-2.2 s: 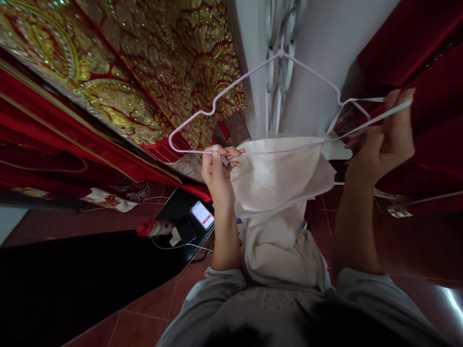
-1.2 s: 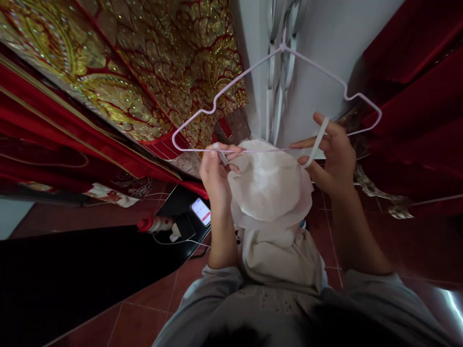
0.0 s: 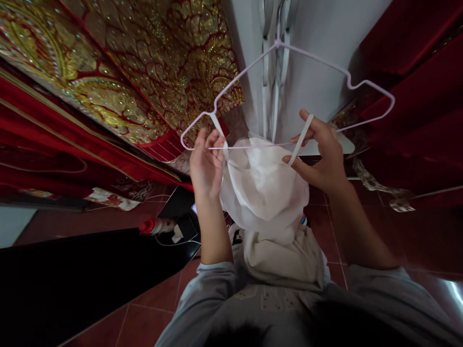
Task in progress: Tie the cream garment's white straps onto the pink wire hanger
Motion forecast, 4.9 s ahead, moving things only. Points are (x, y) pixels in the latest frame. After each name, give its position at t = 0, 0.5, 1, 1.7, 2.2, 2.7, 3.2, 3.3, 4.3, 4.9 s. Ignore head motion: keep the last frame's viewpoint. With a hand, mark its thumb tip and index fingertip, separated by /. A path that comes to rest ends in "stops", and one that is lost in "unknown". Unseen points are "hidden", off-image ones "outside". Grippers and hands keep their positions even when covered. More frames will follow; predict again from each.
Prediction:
cream garment with white straps: (266, 195) (278, 191) (274, 191) (268, 194) (262, 195) (268, 194) (277, 191) (274, 194) (263, 194) (271, 195)
left hand: (199, 131)/(203, 131) (202, 135)/(204, 144) (207, 136)/(203, 145) (172, 134)/(200, 125) (207, 137)/(211, 143) (210, 135)/(211, 145) (213, 136)/(212, 146) (216, 137)/(213, 146) (214, 146)/(189, 136) (210, 134)/(212, 137)
right hand: (278, 163)/(294, 117) (362, 119)/(386, 92) (325, 128)/(334, 109) (266, 158)/(261, 150) (265, 161)/(262, 149) (323, 128)/(319, 118) (363, 121)/(405, 95) (314, 145)/(329, 120) (274, 158)/(275, 148) (277, 158)/(279, 148)

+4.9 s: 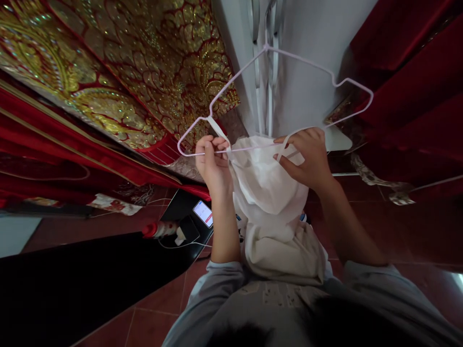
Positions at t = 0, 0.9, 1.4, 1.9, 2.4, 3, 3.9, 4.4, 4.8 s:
left hand: (206, 136)/(209, 139) (205, 140)/(200, 141) (191, 150)/(205, 145) (139, 147)/(148, 119) (207, 142)/(213, 147) (207, 136)/(212, 147) (205, 137)/(212, 146) (215, 140)/(215, 145) (185, 158)/(188, 149)
right hand: (273, 156)/(275, 147) (275, 159)/(270, 140) (269, 157)/(264, 148) (277, 155)/(271, 146) (277, 157)/(271, 145) (322, 130)/(320, 127) (347, 126)/(397, 93) (287, 154)/(288, 133) (287, 153)/(293, 122)

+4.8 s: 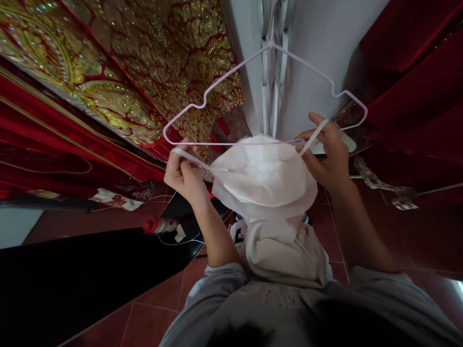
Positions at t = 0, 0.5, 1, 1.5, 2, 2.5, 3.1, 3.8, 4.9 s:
cream garment with white straps: (268, 189) (269, 189) (270, 190) (273, 190) (275, 190) (282, 188) (281, 190) (275, 190) (270, 190)
left hand: (189, 154)/(192, 145) (201, 133)/(191, 127) (194, 128)/(173, 115) (209, 132)/(212, 141) (214, 136)/(218, 145) (216, 135)/(221, 145) (213, 134)/(216, 144) (224, 139)/(225, 146) (201, 134)/(197, 123)
right hand: (292, 153)/(301, 122) (294, 148)/(318, 110) (298, 147)/(310, 116) (296, 142)/(312, 102) (308, 137)/(328, 88) (344, 121)/(367, 94) (332, 113)/(346, 98) (284, 153)/(280, 147) (281, 146)/(280, 149)

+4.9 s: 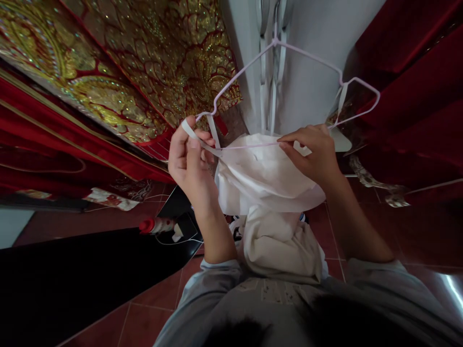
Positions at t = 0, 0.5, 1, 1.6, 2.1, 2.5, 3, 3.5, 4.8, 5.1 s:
cream garment with white straps: (268, 189) (268, 187) (264, 188) (269, 188) (272, 184) (278, 180) (273, 188) (270, 189) (266, 188) (265, 187)
left hand: (198, 132)/(194, 121) (180, 136)/(167, 117) (194, 141)/(188, 135) (205, 139)/(213, 146) (217, 142)/(220, 149) (212, 140)/(215, 146) (216, 138)/(211, 141) (226, 137)/(205, 139) (208, 138)/(185, 122) (219, 127)/(197, 125)
right hand: (279, 145)/(277, 148) (280, 145)/(277, 148) (281, 145)/(275, 145) (314, 128)/(313, 124) (317, 105)/(342, 61) unknown

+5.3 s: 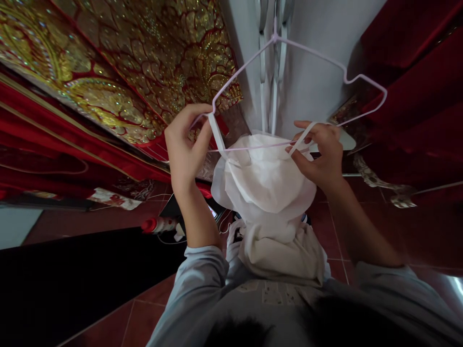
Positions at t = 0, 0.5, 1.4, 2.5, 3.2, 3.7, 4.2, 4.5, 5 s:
cream garment with white straps: (266, 189) (272, 189) (277, 190) (265, 191) (270, 191) (277, 185) (270, 189) (266, 189) (264, 188)
left hand: (215, 116)/(202, 114) (204, 128)/(214, 135) (213, 128)/(217, 141) (192, 140)/(194, 133) (214, 133)/(221, 134) (215, 135)/(220, 136) (228, 147)/(233, 144) (221, 165)/(233, 153) (200, 141)/(194, 140)

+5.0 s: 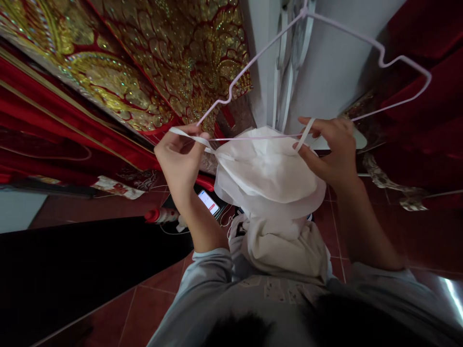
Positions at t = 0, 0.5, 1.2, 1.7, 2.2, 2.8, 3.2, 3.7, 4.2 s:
pink wire hanger: (305, 13) (309, 10) (305, 10) (303, 10) (299, 11) (296, 13) (296, 15) (299, 15) (299, 9)
cream garment with white straps: (273, 183) (272, 184) (272, 185) (296, 183) (286, 184) (281, 184) (281, 184) (280, 180) (284, 184)
left hand: (209, 130)/(203, 129) (235, 128)/(224, 118) (213, 100)/(205, 99) (221, 130)/(225, 134) (221, 127)/(223, 131) (234, 145)/(220, 140) (243, 146)/(242, 150) (144, 117)/(156, 108) (214, 114)/(231, 126)
right hand: (291, 147)/(294, 124) (296, 147)/(300, 133) (290, 153)/(304, 117) (409, 103)/(439, 78) unknown

